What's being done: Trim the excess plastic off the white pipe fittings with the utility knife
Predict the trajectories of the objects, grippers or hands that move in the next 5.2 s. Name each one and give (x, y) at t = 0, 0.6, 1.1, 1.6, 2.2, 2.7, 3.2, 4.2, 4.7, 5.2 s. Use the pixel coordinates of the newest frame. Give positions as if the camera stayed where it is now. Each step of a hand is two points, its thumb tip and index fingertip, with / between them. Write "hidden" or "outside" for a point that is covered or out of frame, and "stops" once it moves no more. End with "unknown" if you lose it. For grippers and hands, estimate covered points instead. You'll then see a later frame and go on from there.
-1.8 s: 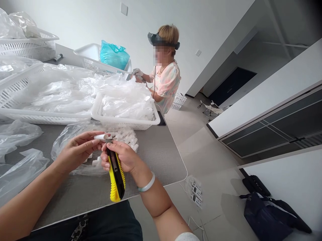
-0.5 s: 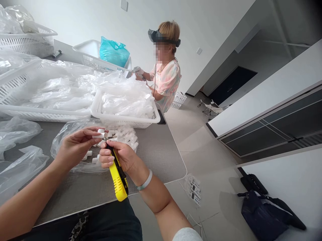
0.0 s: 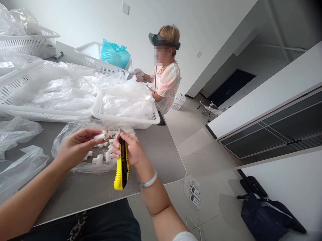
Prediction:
yellow and black utility knife: (121, 163) (123, 156) (124, 156) (116, 143) (115, 143) (115, 143) (116, 142) (123, 166) (118, 170) (116, 174)
white plastic tee pipe fitting: (101, 137) (106, 145) (102, 140) (104, 142) (103, 140) (103, 140) (104, 140) (103, 140) stops
left hand: (102, 138)/(102, 135) (106, 148)/(108, 142) (101, 142)/(102, 135) (105, 145)/(106, 139) (106, 145)/(107, 138) (103, 144)/(106, 139) (103, 144)/(109, 136) unknown
right hand: (116, 131)/(117, 139) (114, 135)/(118, 142) (118, 137)/(116, 142) (103, 143)/(113, 150) (106, 143)/(114, 152) (107, 144)/(114, 151) (105, 143)/(115, 149) (101, 149)/(111, 155) (93, 144)/(105, 156) (96, 142)/(103, 154)

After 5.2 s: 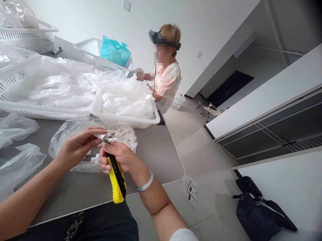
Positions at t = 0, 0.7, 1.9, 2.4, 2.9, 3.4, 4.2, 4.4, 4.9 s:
yellow and black utility knife: (115, 174) (119, 166) (118, 137) (112, 140) (110, 142) (118, 169) (112, 173) (112, 176) (123, 158)
left hand: (103, 140)/(106, 135) (102, 140)/(101, 133) (103, 143)/(103, 141) (104, 143)/(105, 137) (104, 142)/(106, 138) (102, 140)/(102, 139) (101, 139)/(102, 137) (100, 139)/(102, 138) (106, 141)/(107, 135)
right hand: (95, 141)/(102, 154) (105, 135)/(110, 149) (114, 139)/(113, 142) (108, 144)/(109, 150) (107, 145)/(107, 152) (104, 145)/(103, 153) (98, 142)/(100, 151) (98, 140)/(100, 148) (112, 134)/(113, 140)

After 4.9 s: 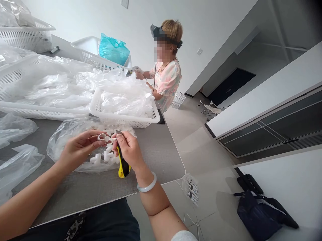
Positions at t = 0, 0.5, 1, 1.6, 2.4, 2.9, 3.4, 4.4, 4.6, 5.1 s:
yellow and black utility knife: (122, 158) (123, 151) (118, 144) (120, 159) (119, 158) (113, 141) (112, 139) (137, 157) stops
white plastic tee pipe fitting: (102, 138) (104, 144) (104, 144) (104, 149) (102, 144) (102, 141) (101, 140) stops
left hand: (104, 141)/(106, 135) (102, 148)/(104, 143) (100, 143)/(103, 139) (101, 143)/(103, 148) (100, 139)/(103, 142) (100, 135)/(103, 138) (99, 139)/(103, 134) (101, 143)/(103, 137) (100, 146)/(103, 140) (98, 143)/(101, 139)
right hand: (111, 134)/(112, 140) (110, 135)/(113, 140) (100, 141)/(104, 138) (106, 135)/(114, 144) (105, 136)/(109, 140) (98, 144)/(109, 150) (96, 142)/(109, 149) (98, 143)/(111, 149) (93, 146)/(110, 148) (93, 146)/(108, 149)

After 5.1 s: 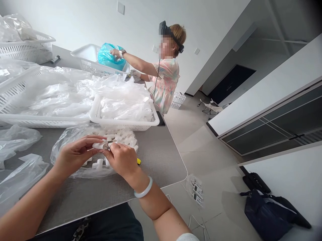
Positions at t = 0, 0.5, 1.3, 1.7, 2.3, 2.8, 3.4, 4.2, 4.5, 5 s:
yellow and black utility knife: (138, 161) (138, 162) (114, 144) (139, 160) (137, 159) (137, 160) (136, 159) (136, 159) (145, 155) (138, 155)
white plastic tee pipe fitting: (101, 145) (102, 146) (102, 145) (101, 148) (101, 150) (100, 152) (99, 154) (99, 152) (95, 148) (89, 147)
left hand: (100, 149)/(102, 144) (101, 147)/(107, 145) (97, 147)/(105, 138) (98, 141)/(105, 146) (98, 140)/(106, 149) (101, 142)/(109, 147) (97, 144)/(105, 152) (99, 140)/(105, 150) (94, 137)/(101, 146) (86, 133)/(91, 147)
right hand: (94, 151)/(109, 153) (96, 150)/(109, 154) (101, 149)/(111, 151) (92, 155)/(109, 151) (90, 158)/(106, 159) (91, 157)/(107, 155) (87, 164)/(103, 162) (90, 161)/(103, 162) (109, 145)/(117, 150) (116, 141)/(112, 141)

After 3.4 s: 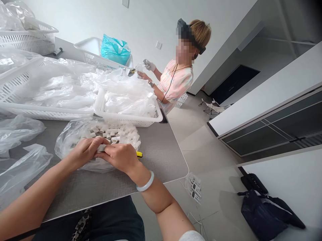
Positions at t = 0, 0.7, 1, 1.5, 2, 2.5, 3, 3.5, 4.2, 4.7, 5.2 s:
yellow and black utility knife: (138, 154) (139, 154) (147, 151) (143, 151) stops
white plastic tee pipe fitting: (102, 148) (103, 146) (99, 142) (93, 140) (95, 140) (79, 146) (86, 138) (98, 141) (99, 145) (93, 146) (92, 150)
left hand: (100, 138)/(107, 146) (102, 133)/(108, 144) (98, 130)/(105, 140) (90, 125)/(95, 140) (96, 128)/(101, 136) (76, 134)/(86, 140) (85, 125)/(90, 135) (95, 136)/(102, 135) (97, 146)/(101, 142) (96, 150)/(99, 145) (92, 153)/(97, 151)
right hand: (91, 157)/(106, 156) (93, 155)/(106, 156) (112, 139)/(120, 145) (119, 135)/(115, 135) (97, 150)/(88, 157) (116, 144)/(106, 143) (101, 137)/(101, 130) (112, 144)/(103, 140) (102, 159)/(103, 159) (105, 149)/(99, 143) (104, 138)/(92, 134)

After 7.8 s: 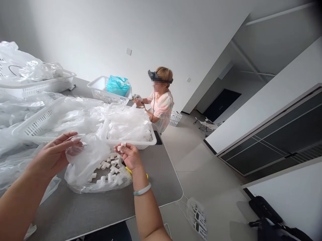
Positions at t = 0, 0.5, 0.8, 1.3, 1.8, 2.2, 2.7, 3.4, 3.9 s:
white plastic tee pipe fitting: (122, 147) (104, 157) (107, 164) (113, 163) (95, 176) hidden hidden hidden hidden
small translucent plastic bag: (87, 155) (93, 169) (99, 179) (105, 187) (92, 182) (104, 181) (129, 124) (125, 128) (127, 125)
left hand: (77, 138)/(77, 136) (91, 150)/(94, 146) (89, 168)/(98, 161) (98, 181)/(95, 155) (85, 194)/(85, 161) (94, 168)/(97, 168) (127, 112)/(133, 110) (122, 131)/(122, 126) (104, 167)/(109, 164)
right hand: (119, 145)/(120, 147) (95, 164)/(99, 162) (105, 169)/(107, 163) (105, 166)/(103, 160) (91, 184)/(96, 164) (111, 175)/(121, 179) (134, 116)/(133, 111) (128, 130)/(125, 127) (114, 161)/(106, 160)

